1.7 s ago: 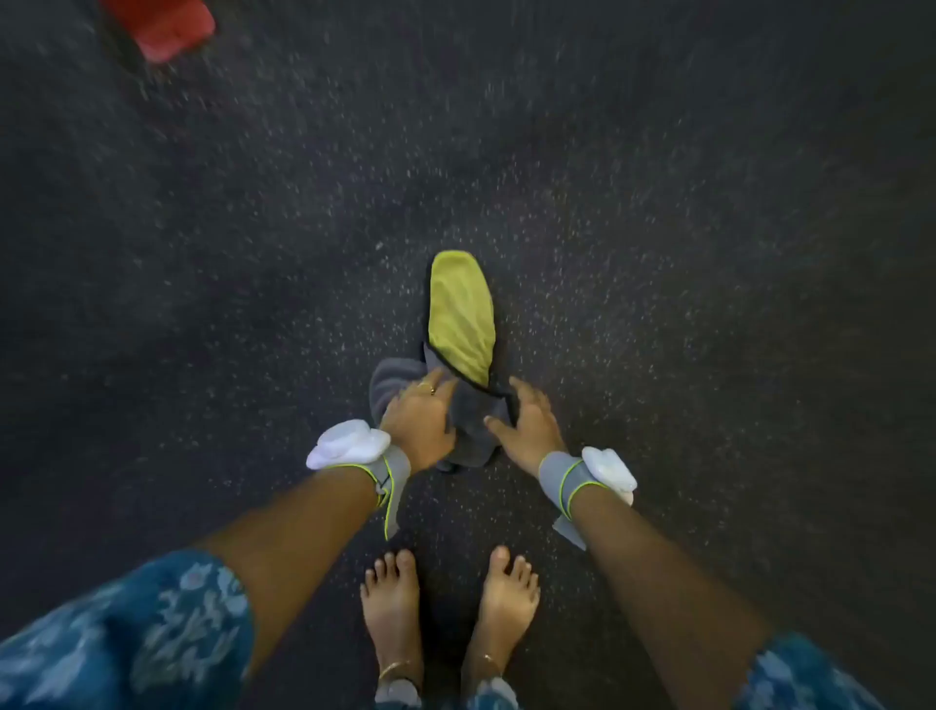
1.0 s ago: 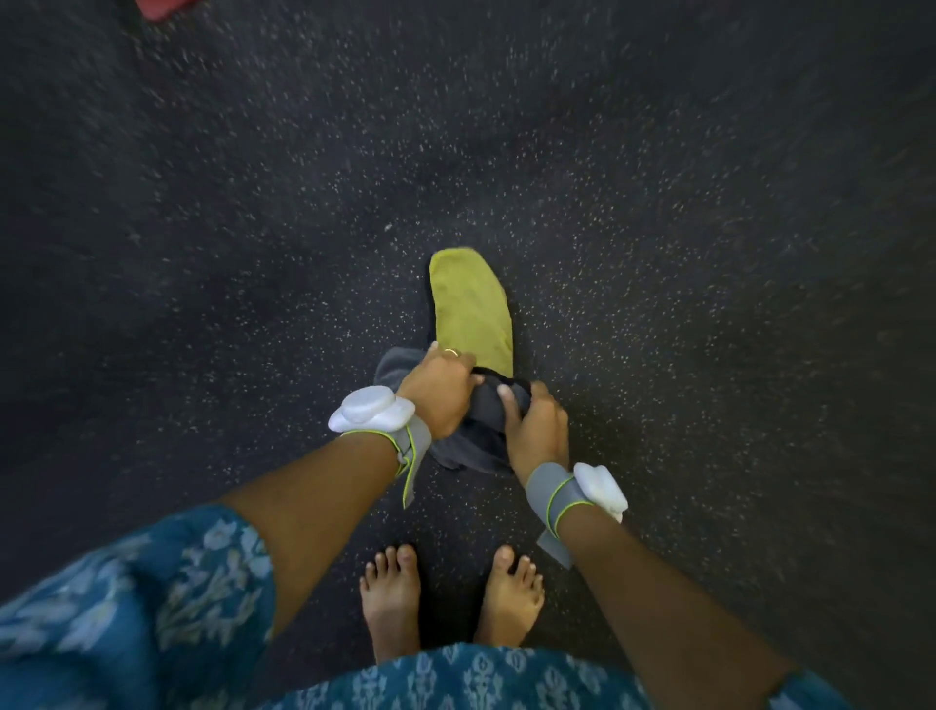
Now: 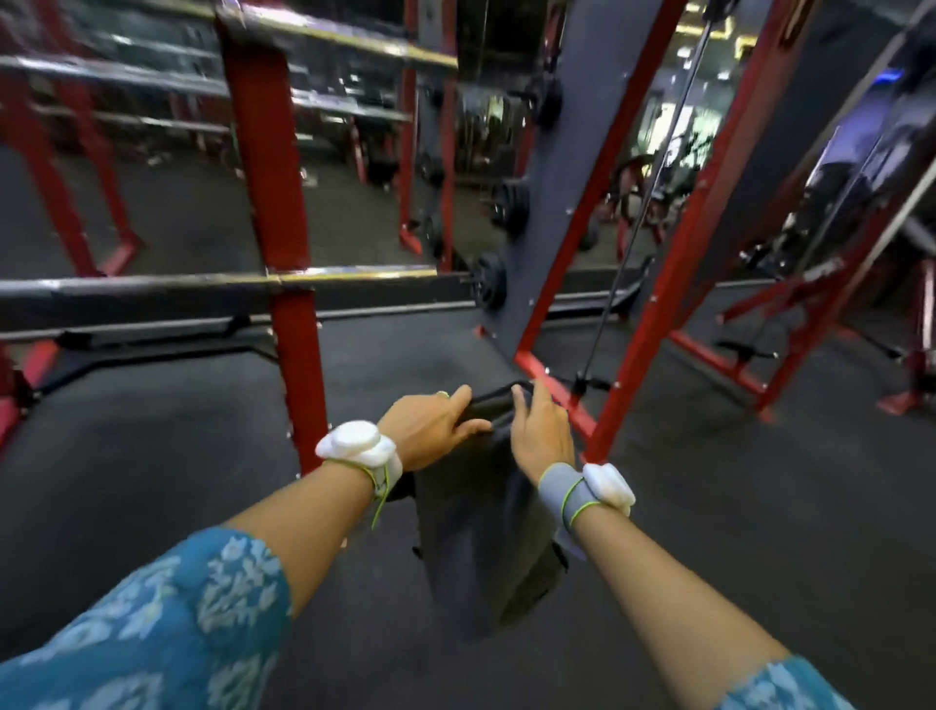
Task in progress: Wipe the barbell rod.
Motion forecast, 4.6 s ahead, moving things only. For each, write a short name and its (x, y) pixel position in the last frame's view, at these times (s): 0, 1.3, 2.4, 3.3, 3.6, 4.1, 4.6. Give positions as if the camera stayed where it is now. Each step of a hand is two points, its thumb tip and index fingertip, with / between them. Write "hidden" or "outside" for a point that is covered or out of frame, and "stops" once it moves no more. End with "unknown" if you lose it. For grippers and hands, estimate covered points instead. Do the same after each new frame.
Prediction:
yellow-green and grey towel: (487, 505) (446, 483) (464, 505) (462, 445) (496, 476) (494, 437) (466, 415)
left hand: (487, 420)/(458, 399) (446, 309)/(452, 329) (451, 383)/(432, 370) (473, 293)/(451, 304) (478, 333)/(488, 345) (456, 333)/(477, 379) (433, 345)/(395, 350)
right hand: (515, 388)/(524, 389) (441, 339)/(444, 333) (520, 373)/(518, 356) (519, 307)/(504, 318) (579, 308)/(565, 324) (571, 324)/(528, 352) (524, 354)/(519, 371)

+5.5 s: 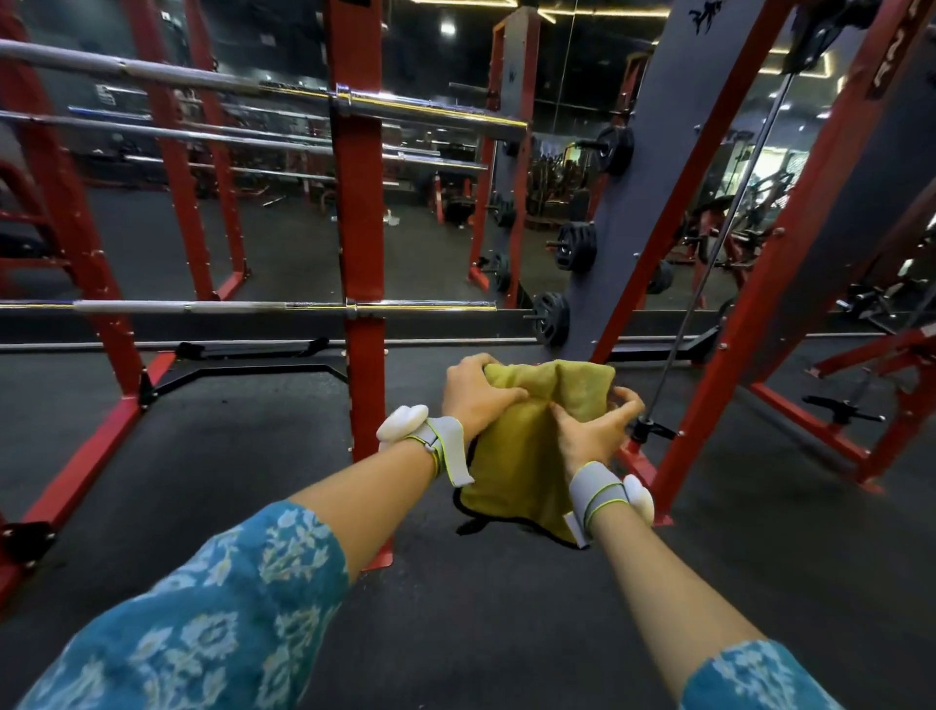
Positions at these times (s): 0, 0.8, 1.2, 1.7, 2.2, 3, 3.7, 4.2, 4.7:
yellow-green and grey towel: (526, 447) (495, 354) (484, 342) (492, 310) (486, 318) (482, 317) (491, 319) stops
left hand: (528, 388)/(506, 367) (488, 304)/(485, 317) (478, 302)/(473, 310) (442, 304)/(431, 310) stops
right hand: (552, 400)/(604, 386) (478, 345)/(491, 315) (476, 338)/(483, 309) (480, 331)/(485, 292) (484, 337)/(472, 302) (474, 340)/(470, 299) (482, 339)/(480, 304) stops

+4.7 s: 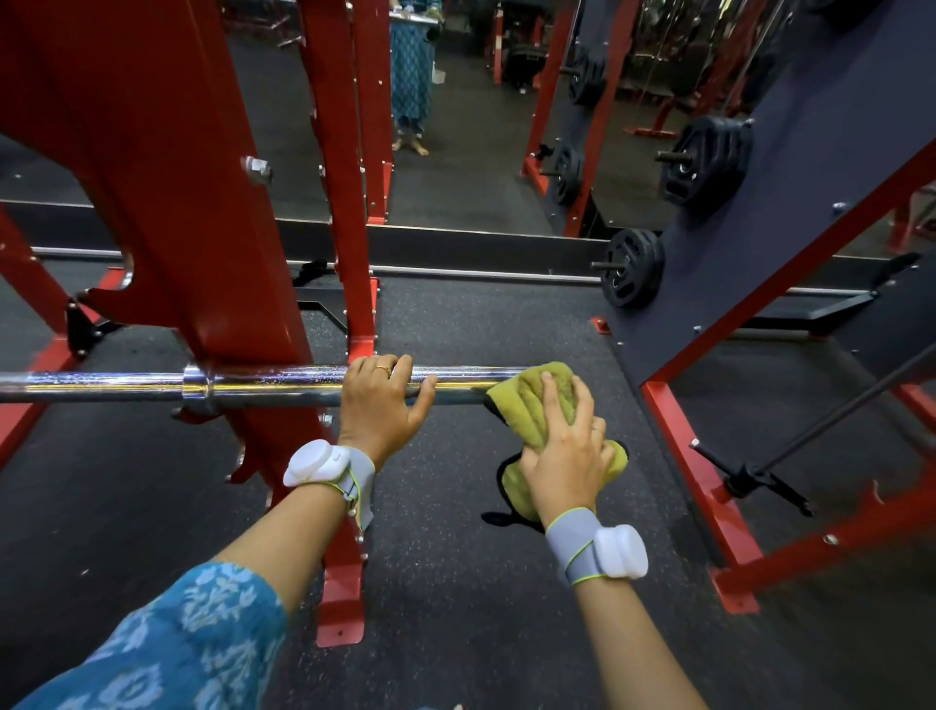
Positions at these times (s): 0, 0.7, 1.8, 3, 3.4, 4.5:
yellow-green and grey towel: (551, 430) (555, 422) (531, 400) (515, 450) (509, 460) (523, 421)
right hand: (521, 466)/(536, 385) (529, 439)/(534, 363) (497, 419)/(490, 341) (511, 470)/(481, 410) (500, 483)/(469, 415) (494, 446)/(496, 357)

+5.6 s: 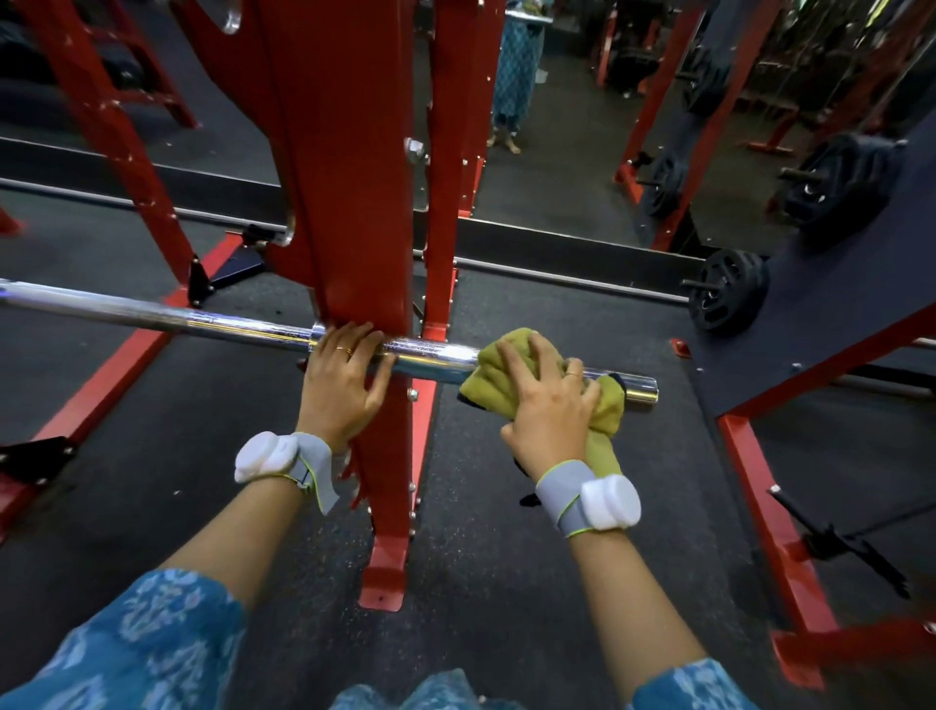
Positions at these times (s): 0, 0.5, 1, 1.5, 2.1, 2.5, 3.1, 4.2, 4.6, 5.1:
yellow-green and grey towel: (541, 398) (521, 399) (510, 403) (505, 415) (508, 429) (499, 442) (549, 381) (555, 381) (536, 387) (542, 385)
left hand: (385, 352)/(374, 339) (357, 345)/(347, 325) (336, 337)/(334, 313) stops
right hand: (505, 430)/(503, 346) (496, 443)/(485, 358) (486, 452)/(472, 367) (482, 462)/(470, 369) (484, 478)/(472, 385) (484, 468)/(459, 396) (511, 403)/(523, 328) (505, 344)/(534, 325) (487, 359)/(517, 333) (490, 342)/(524, 309)

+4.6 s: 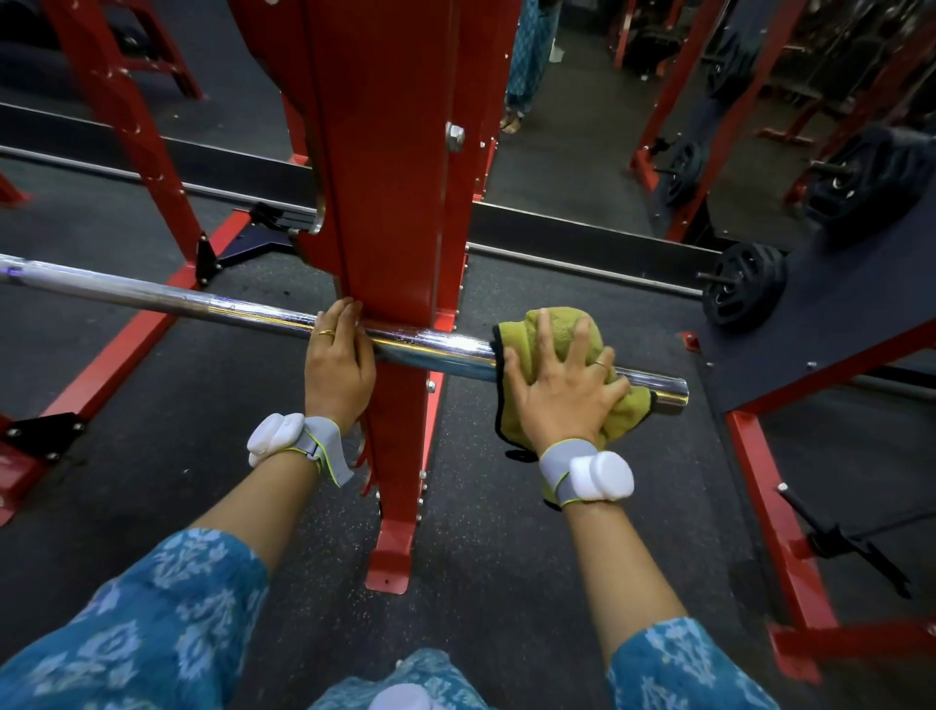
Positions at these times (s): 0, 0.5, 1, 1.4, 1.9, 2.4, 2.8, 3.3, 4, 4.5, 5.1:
yellow-green and grey towel: (563, 386) (569, 384) (534, 385) (519, 384) (500, 377) (495, 375) (494, 375) (469, 369) (453, 368) (451, 370) (460, 380)
left hand: (356, 327)/(356, 306) (358, 328)/(356, 307) (357, 327)/(356, 308) (358, 327)/(357, 308) (356, 328)/(357, 308) (357, 328)/(356, 309) (356, 328)/(356, 307) (357, 331)/(357, 310) (350, 345)/(356, 304) (348, 350)/(357, 304) (348, 327)/(357, 306)
right hand: (515, 356)/(544, 329) (518, 339)/(552, 305) (487, 349)/(503, 309) (479, 371)/(481, 330) (462, 370)/(462, 331) (456, 368)/(456, 327) (454, 363)/(455, 323) (421, 365)/(434, 321) (413, 364)/(412, 327) (411, 377)/(388, 339) (424, 385)/(395, 355)

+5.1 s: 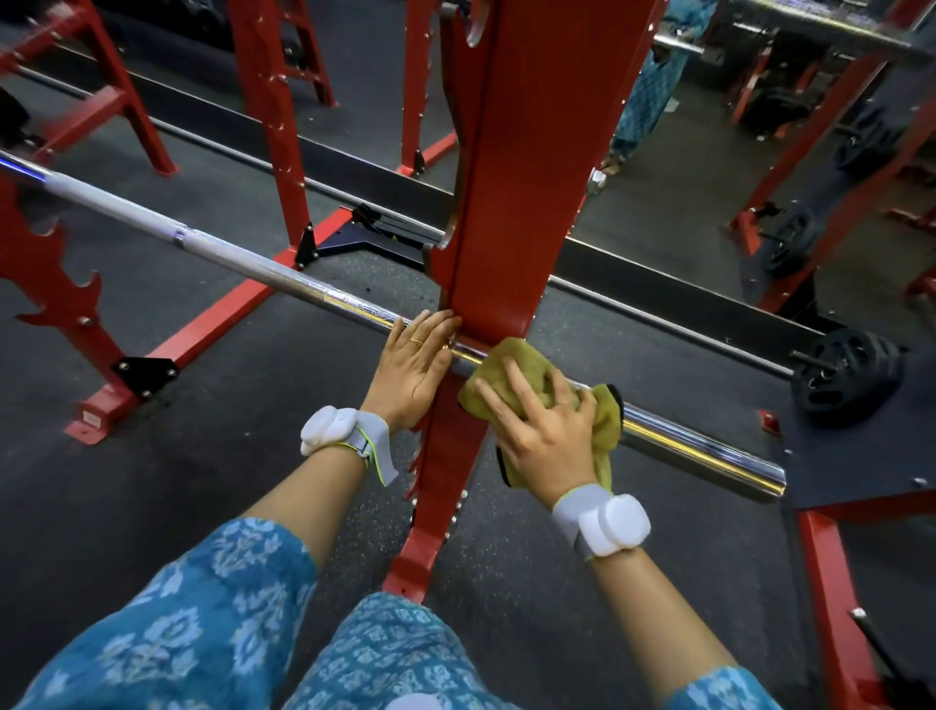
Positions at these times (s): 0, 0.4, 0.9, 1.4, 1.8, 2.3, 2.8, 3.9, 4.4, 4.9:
yellow-green and grey towel: (541, 413) (513, 394) (519, 401) (558, 424) (542, 424) (520, 411) (580, 427) (652, 458) (677, 467) (677, 470)
left hand: (447, 340)/(455, 320) (442, 336)/(454, 321) (443, 334)/(452, 322) (446, 340)/(455, 321) (447, 339)/(455, 321) (451, 345)/(453, 324) (456, 346)/(453, 321) (586, 362)/(563, 365) (581, 361)/(547, 376) (581, 361)/(546, 377)
right hand: (503, 410)/(483, 374) (476, 385)/(452, 350) (487, 391)/(458, 358) (510, 400)/(519, 354) (505, 384)/(521, 352) (489, 362)/(513, 324) (560, 353)/(579, 353) (640, 385)/(648, 376) (670, 397)/(679, 386) (661, 406)/(680, 388)

